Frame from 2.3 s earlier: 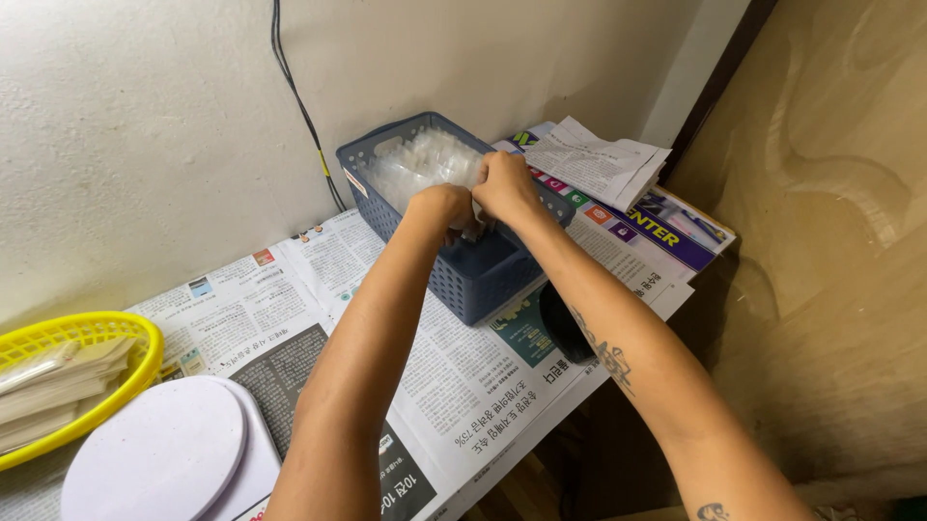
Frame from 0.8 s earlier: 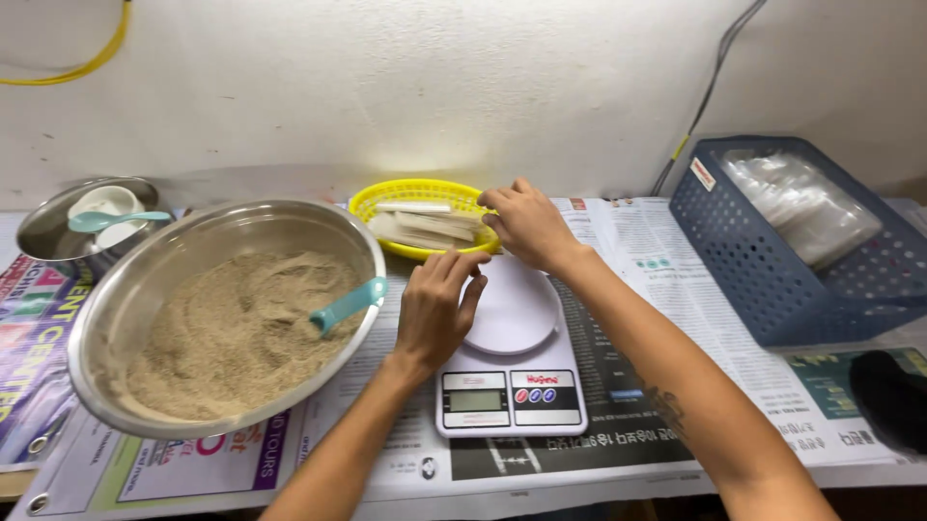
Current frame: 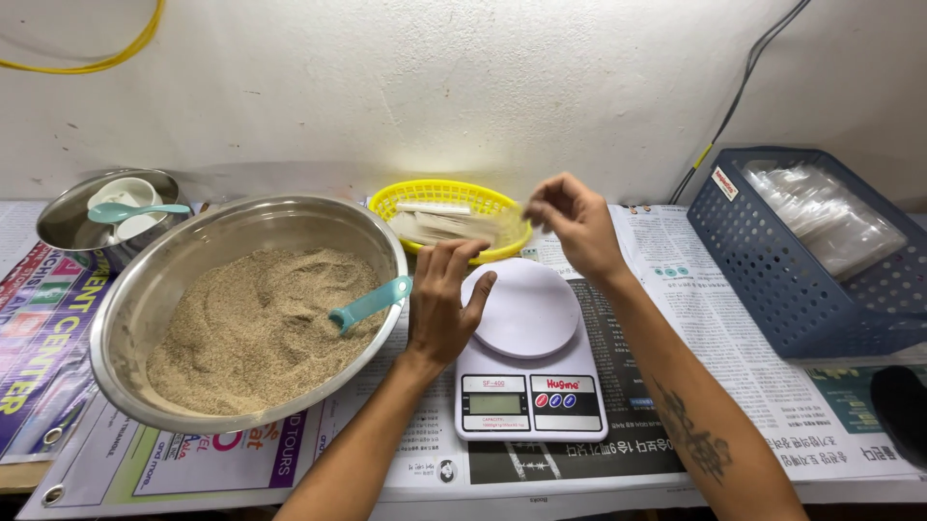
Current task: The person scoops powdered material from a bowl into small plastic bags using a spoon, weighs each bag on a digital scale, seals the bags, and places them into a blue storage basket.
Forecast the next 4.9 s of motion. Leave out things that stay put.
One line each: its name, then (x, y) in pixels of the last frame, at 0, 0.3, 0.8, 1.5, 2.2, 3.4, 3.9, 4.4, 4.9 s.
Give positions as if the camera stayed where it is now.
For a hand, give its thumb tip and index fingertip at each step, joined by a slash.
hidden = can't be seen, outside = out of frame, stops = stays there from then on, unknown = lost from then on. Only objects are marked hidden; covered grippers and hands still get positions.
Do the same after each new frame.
teal plastic measuring spoon: (369, 304) (369, 304) (369, 304) (369, 304) (337, 246) (356, 256) (347, 254) (323, 274) (250, 273)
small clear plastic bag: (503, 226) (509, 247) (505, 252) (365, 284) (260, 286) (264, 287) (267, 289) (264, 301) (255, 296)
left hand: (494, 271)/(488, 244) (522, 273)/(514, 229) (500, 258)/(494, 256) (350, 267)/(354, 277) (242, 270)/(242, 276) (243, 269)/(253, 280) (248, 273)/(258, 292) (252, 282)/(265, 294) (288, 322)/(269, 265)
right hand: (526, 207)/(529, 200) (513, 253)/(527, 221) (514, 254)/(525, 226) (464, 265)/(457, 256) (353, 221)/(340, 217) (402, 233)/(389, 231) (397, 230)/(383, 225) (373, 243)/(360, 242) (308, 231)/(279, 234)

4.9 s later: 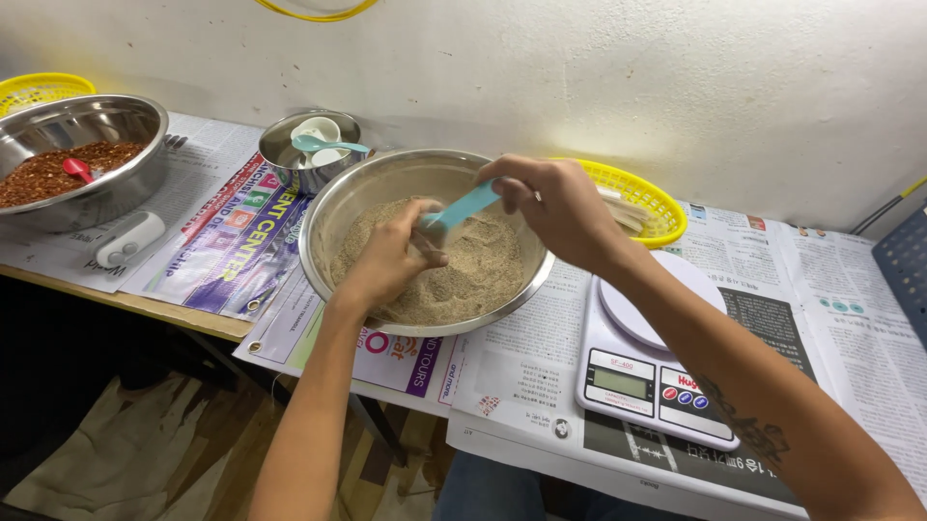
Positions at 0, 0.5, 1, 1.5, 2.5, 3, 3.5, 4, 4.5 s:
teal plastic measuring spoon: (463, 208) (508, 211) (498, 272) stops
small clear plastic bag: (430, 236) (422, 219) (416, 217) (428, 208) (445, 213) (450, 215) (459, 226) (510, 202) (683, 278)
left hand: (453, 264)/(446, 212) (438, 242)/(429, 229) (443, 223)/(430, 223) (434, 232)/(428, 213) (461, 239)/(443, 240) (456, 256)/(441, 248) (465, 249)/(460, 244) (509, 227)/(498, 189) (687, 277)/(705, 200)
right hand: (503, 184)/(476, 182) (554, 200)/(532, 190) (427, 256)/(441, 234) (423, 211)/(426, 198) (446, 205)/(455, 206) (454, 211)/(453, 212) (434, 207)/(441, 203) (521, 188)/(523, 185) (680, 263)/(677, 251)

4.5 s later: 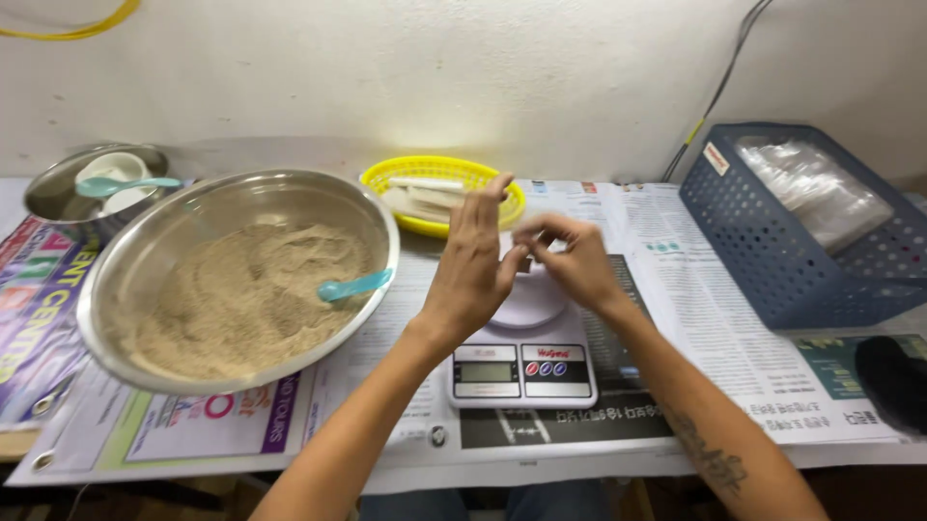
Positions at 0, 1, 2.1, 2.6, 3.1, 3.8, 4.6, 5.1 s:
left hand: (520, 250)/(512, 174) (517, 252)/(505, 234) (514, 251)/(508, 243) (518, 250)/(507, 225) (515, 251)/(507, 238) (511, 267)/(508, 240) (510, 271)/(509, 244) (514, 254)/(509, 249)
right hand: (517, 237)/(511, 227) (521, 252)/(522, 236) (523, 238)/(521, 235) (522, 247)/(527, 232) (531, 236)/(531, 228) (515, 265)/(516, 247) (512, 272)/(516, 257) (523, 245)/(521, 242)

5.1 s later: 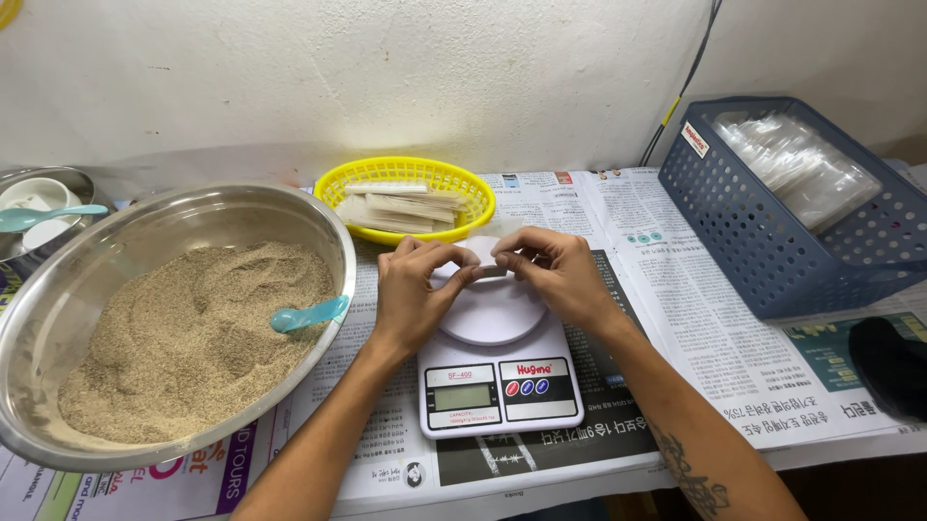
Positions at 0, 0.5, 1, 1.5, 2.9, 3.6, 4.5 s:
small clear plastic bag: (488, 265) (484, 255) (497, 262) (734, 182) hidden hidden hidden
left hand: (483, 269)/(477, 264) (480, 275)/(470, 254) (489, 266)/(485, 262) (718, 182)/(721, 153) (787, 223)/(784, 201) (448, 266)/(454, 246) (449, 260)/(434, 219)
right hand: (494, 257)/(491, 253) (499, 251)/(497, 242) (502, 245)/(500, 237) (755, 172)/(756, 163) (876, 116)/(873, 108) (455, 194)/(454, 184) (469, 193)/(468, 175)

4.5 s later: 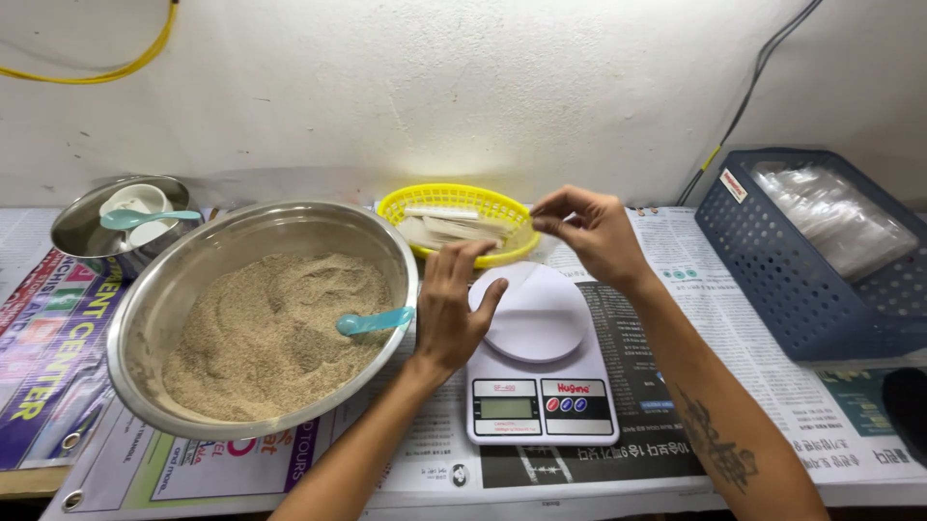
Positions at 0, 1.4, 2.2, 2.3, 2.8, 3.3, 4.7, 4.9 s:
teal plastic measuring spoon: (375, 320) (375, 320) (375, 320) (375, 320) (375, 320) (357, 319) (353, 323) (346, 230)
small clear plastic bag: (514, 234) (515, 261) (523, 263) (527, 259) (400, 221) (222, 279) (143, 288) (137, 291)
left hand: (506, 281)/(497, 244) (514, 268)/(503, 261) (519, 281)/(516, 249) (513, 290)/(516, 245) (401, 263)/(378, 213) (224, 305)/(195, 246) (187, 296)/(91, 248) (182, 295)/(77, 250)
right hand: (527, 223)/(527, 207) (516, 273)/(527, 257) (528, 269)/(510, 286) (523, 264)/(511, 277) (475, 245)/(471, 226) (392, 308)/(399, 306) (370, 304)/(372, 318) (378, 216)/(367, 227)

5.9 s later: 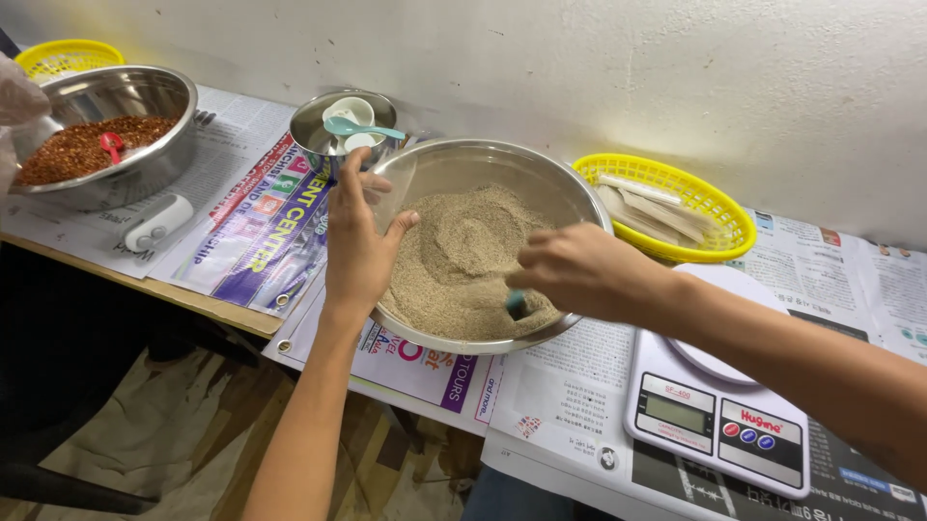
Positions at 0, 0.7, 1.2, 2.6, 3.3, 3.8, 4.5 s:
teal plastic measuring spoon: (517, 301) (536, 185) (553, 198) (558, 250) (581, 197) (510, 208) (577, 304)
small clear plastic bag: (391, 194) (416, 196) (439, 204) (453, 198) (470, 211) (468, 215) (574, 224)
left hand: (413, 212)/(364, 146) (422, 228)/(399, 156) (427, 239)/(429, 173) (472, 225)/(482, 178) (462, 245)/(464, 191) (484, 243)/(472, 196) (615, 186)/(636, 194)
right hand: (542, 274)/(534, 292) (549, 173)/(543, 168) (579, 180)/(573, 182) (579, 241)/(576, 243) (623, 179)/(609, 182) (538, 195)/(522, 194) (573, 266)/(579, 247)

